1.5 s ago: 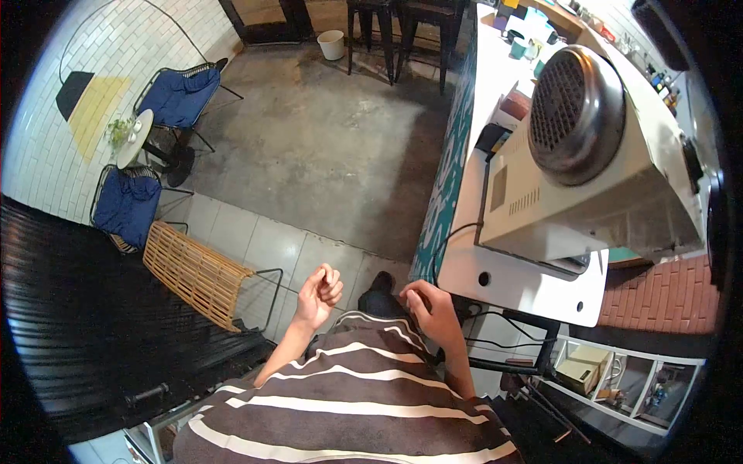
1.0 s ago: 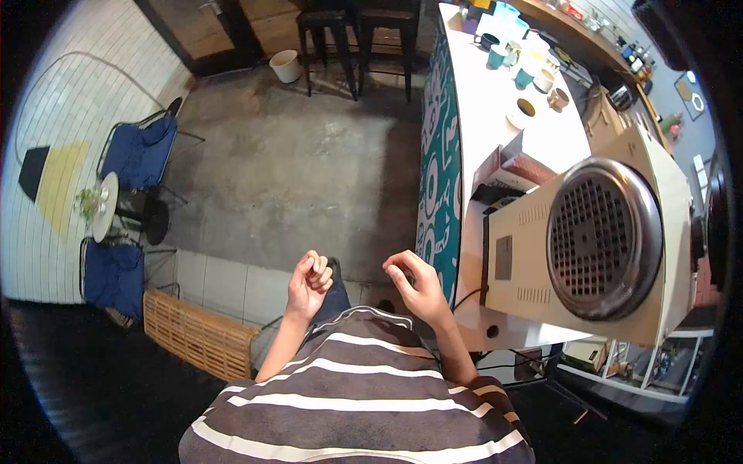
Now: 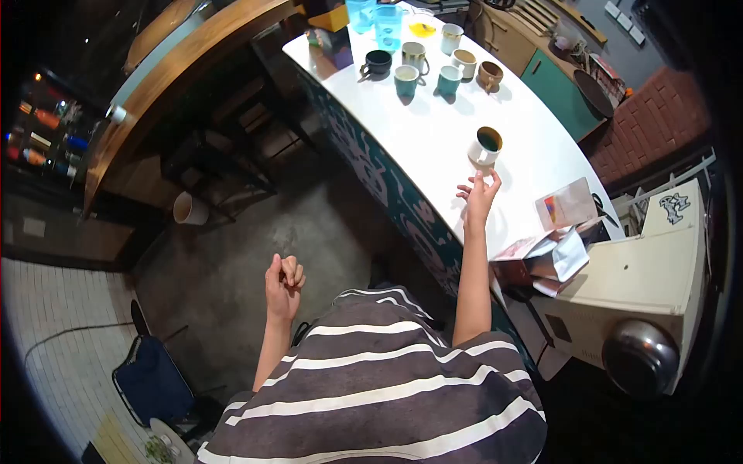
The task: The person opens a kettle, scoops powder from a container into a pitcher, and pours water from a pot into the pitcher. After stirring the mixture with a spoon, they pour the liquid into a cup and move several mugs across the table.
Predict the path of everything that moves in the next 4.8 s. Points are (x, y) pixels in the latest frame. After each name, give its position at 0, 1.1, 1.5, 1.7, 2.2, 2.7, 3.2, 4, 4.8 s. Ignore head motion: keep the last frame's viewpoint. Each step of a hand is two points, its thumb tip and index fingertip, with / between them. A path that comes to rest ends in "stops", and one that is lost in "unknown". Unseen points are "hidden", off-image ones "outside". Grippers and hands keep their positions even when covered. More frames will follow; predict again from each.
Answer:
white mug with yellow interior: (485, 145) (460, 136) (337, 114) (266, 116) (156, 146) (104, 155) (86, 166) (91, 165) (92, 165)
left hand: (274, 252)/(285, 280) (273, 152)/(277, 178) (232, 160)/(236, 182) (193, 177)/(201, 196) (137, 224)/(147, 233) (117, 224)/(124, 227) (102, 229)/(108, 228) (90, 235)/(94, 238) (91, 236)/(95, 240)
right hand: (478, 169)/(486, 165) (466, 148)/(456, 164) (348, 117)/(349, 139) (272, 115)/(278, 134) (157, 135)/(164, 143) (101, 143)/(108, 142) (83, 157)/(88, 156) (87, 160)/(91, 160) (86, 164)/(88, 163)

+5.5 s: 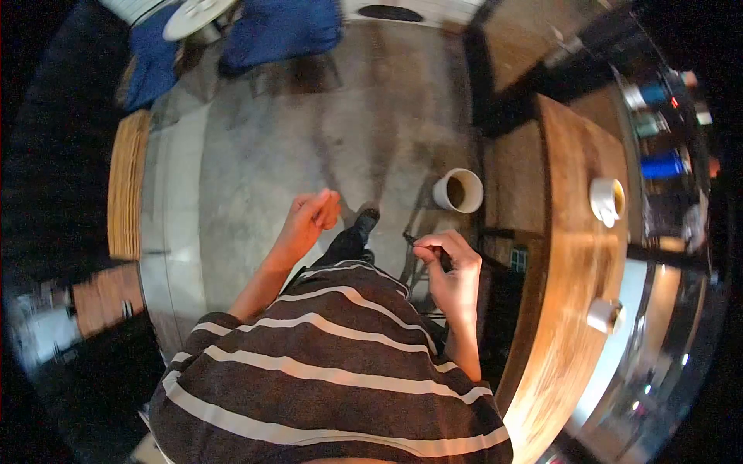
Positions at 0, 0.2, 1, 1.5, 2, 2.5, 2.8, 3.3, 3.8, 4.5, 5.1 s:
left hand: (324, 187)/(312, 219) (238, 236)/(243, 263) (112, 323)/(128, 333) (123, 366)/(134, 360) (147, 404)/(151, 395) (137, 419)/(139, 413) (121, 419)/(121, 412) (120, 425)/(119, 418) (136, 441)/(132, 435) (145, 453)/(139, 446) outside
right hand: (421, 244)/(423, 240) (310, 266)/(309, 261) (112, 293)/(112, 288) (102, 317)/(101, 318) (119, 376)/(120, 371) (122, 395)/(123, 391) (110, 399)/(110, 396) (112, 414)/(113, 411) (127, 439)/(127, 437) (145, 461)/(144, 458) outside

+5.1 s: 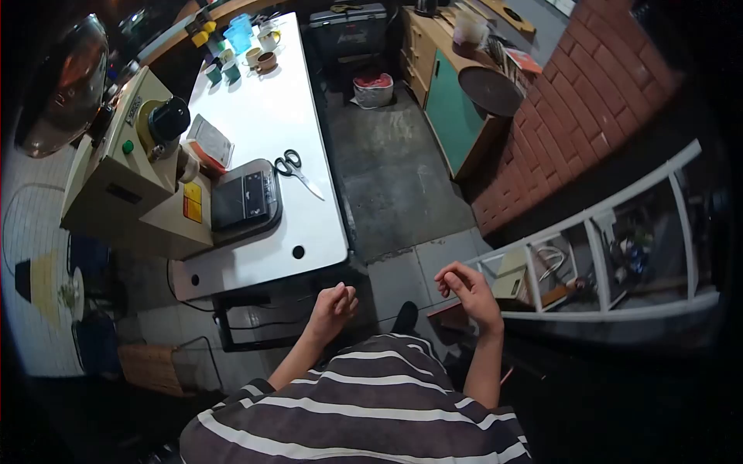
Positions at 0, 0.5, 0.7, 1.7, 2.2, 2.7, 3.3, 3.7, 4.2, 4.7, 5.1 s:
left hand: (338, 276)/(333, 307) (390, 229)/(383, 259) (395, 192)/(393, 222) (349, 38)/(356, 47) (301, 38)/(303, 41) (278, 32)/(282, 36) (282, 17)/(275, 18) (287, 24)/(265, 26) (279, 30)/(258, 35) stops
right hand: (445, 272)/(437, 277) (468, 222)/(462, 231) (460, 186)/(458, 197) (390, 23)/(396, 30) (336, 13)/(341, 18) (287, 7)/(288, 11) (261, 17)/(256, 18) (264, 20)/(263, 20) (268, 20)/(265, 21) (269, 18)/(265, 20) (270, 13)/(267, 14)

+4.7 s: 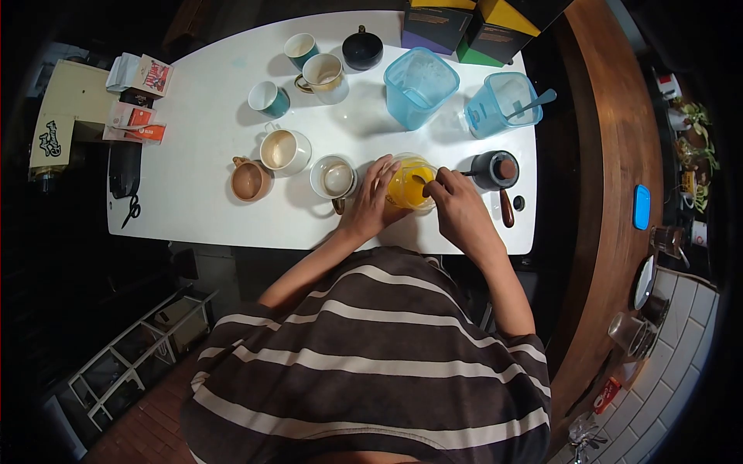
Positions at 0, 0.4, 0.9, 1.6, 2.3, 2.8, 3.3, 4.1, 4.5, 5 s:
brown ceramic mug: (251, 181) (251, 181) (251, 181) (251, 181) (250, 182) (242, 186) (241, 191) (289, 181) (297, 183) (349, 194)
small glass pitcher: (411, 184) (411, 184) (411, 184) (411, 184) (411, 184) (411, 184) (411, 184) (406, 180) (418, 193) (454, 200)
metal spoon: (424, 182) (427, 193) (434, 190) (348, 173) (327, 173) (327, 169) (332, 169) (341, 175) (341, 175) hidden
left hand: (411, 206)/(398, 158) (410, 205)/(395, 157) (412, 209)/(385, 153) (352, 262)/(357, 234) (272, 194)/(231, 180) (263, 191)/(226, 173) (266, 198)/(214, 174) (322, 200)/(263, 154) (329, 206)/(270, 152) (369, 240)/(335, 148)
right hand: (443, 199)/(432, 187) (449, 210)/(438, 200) (463, 216)/(452, 206) (385, 183)/(370, 176) (338, 178)/(329, 168) (338, 170)/(335, 159) (335, 168)/(339, 155) (434, 191)/(431, 203) (448, 190)/(450, 215) (499, 156)/(520, 199)

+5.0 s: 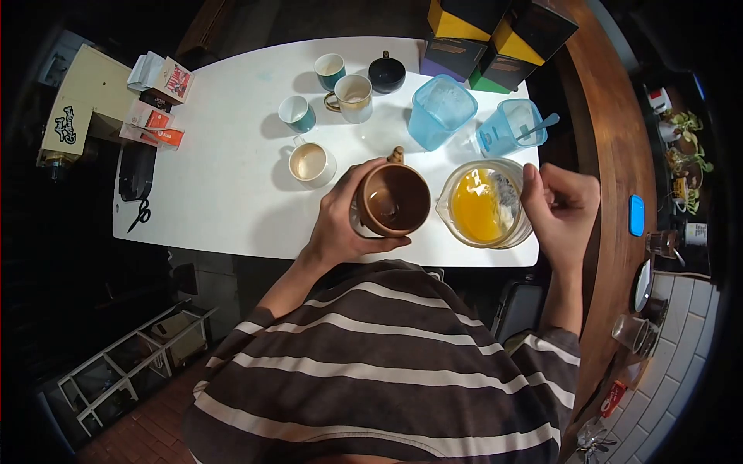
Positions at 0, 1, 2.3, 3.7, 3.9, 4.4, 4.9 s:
brown ceramic mug: (392, 200) (402, 207) (398, 204) (369, 187) (349, 192) (314, 202) (265, 186)
small glass pitcher: (488, 203) (467, 167) (469, 160) (462, 218) (443, 213) (435, 212) (434, 211)
left hand: (408, 242)/(382, 157) (431, 251)/(413, 153) (434, 251)/(409, 141) (389, 215)/(351, 140) (373, 215)/(330, 149) (338, 218)/(289, 168) (294, 202)/(246, 161)
right hand: (526, 164)/(541, 198) (471, 156)/(506, 165) (484, 230)/(511, 243) (502, 212)/(490, 236) (479, 208)/(472, 230) (467, 204)/(459, 224) (467, 207)/(462, 218)

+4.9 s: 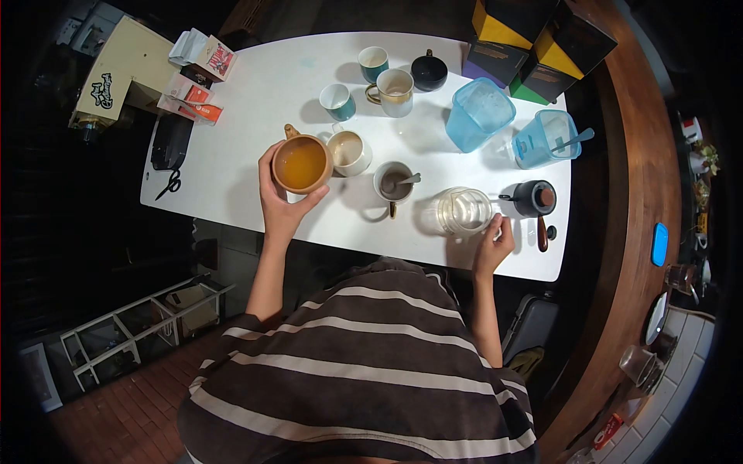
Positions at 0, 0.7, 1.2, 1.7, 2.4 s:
brown ceramic mug: (301, 165) (259, 99) (255, 79) (257, 79) (247, 77)
left hand: (327, 185)/(284, 140) (275, 109)/(253, 86) (268, 87)/(250, 69) (269, 85)/(253, 70) (333, 125)/(320, 88)
right hand: (496, 212)/(490, 223) (463, 233)/(470, 232) (385, 208)/(392, 205) (375, 208)/(382, 201) (374, 211)/(381, 207)

